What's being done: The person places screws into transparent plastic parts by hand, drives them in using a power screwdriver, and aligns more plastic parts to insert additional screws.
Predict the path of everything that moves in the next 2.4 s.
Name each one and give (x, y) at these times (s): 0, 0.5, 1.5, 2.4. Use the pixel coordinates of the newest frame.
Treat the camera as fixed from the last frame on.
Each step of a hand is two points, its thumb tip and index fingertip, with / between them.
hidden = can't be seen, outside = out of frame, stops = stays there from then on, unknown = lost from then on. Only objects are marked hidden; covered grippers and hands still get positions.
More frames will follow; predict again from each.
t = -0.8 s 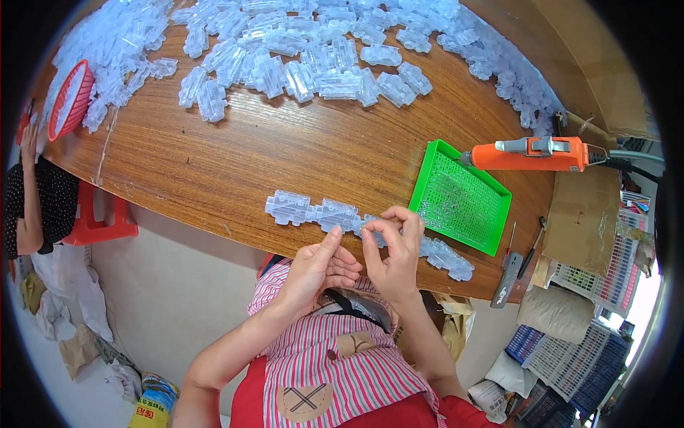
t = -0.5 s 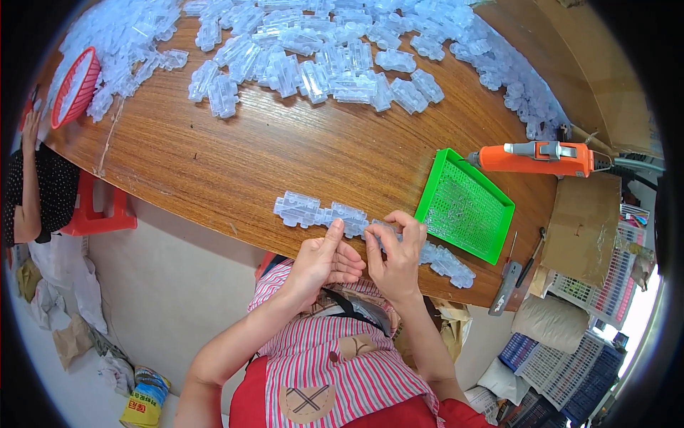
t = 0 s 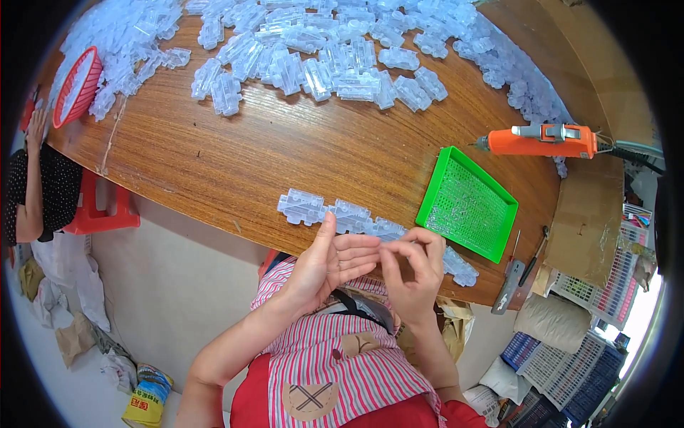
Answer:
small metal screw: hidden (353, 258) (365, 247) (356, 249)
left hand: (325, 211)/(370, 244) (333, 217)/(388, 238) (356, 242)/(367, 249) (346, 245)/(359, 249)
right hand: (385, 251)/(389, 244) (355, 265)/(362, 255) (369, 257)/(371, 248) (360, 256)/(365, 251)

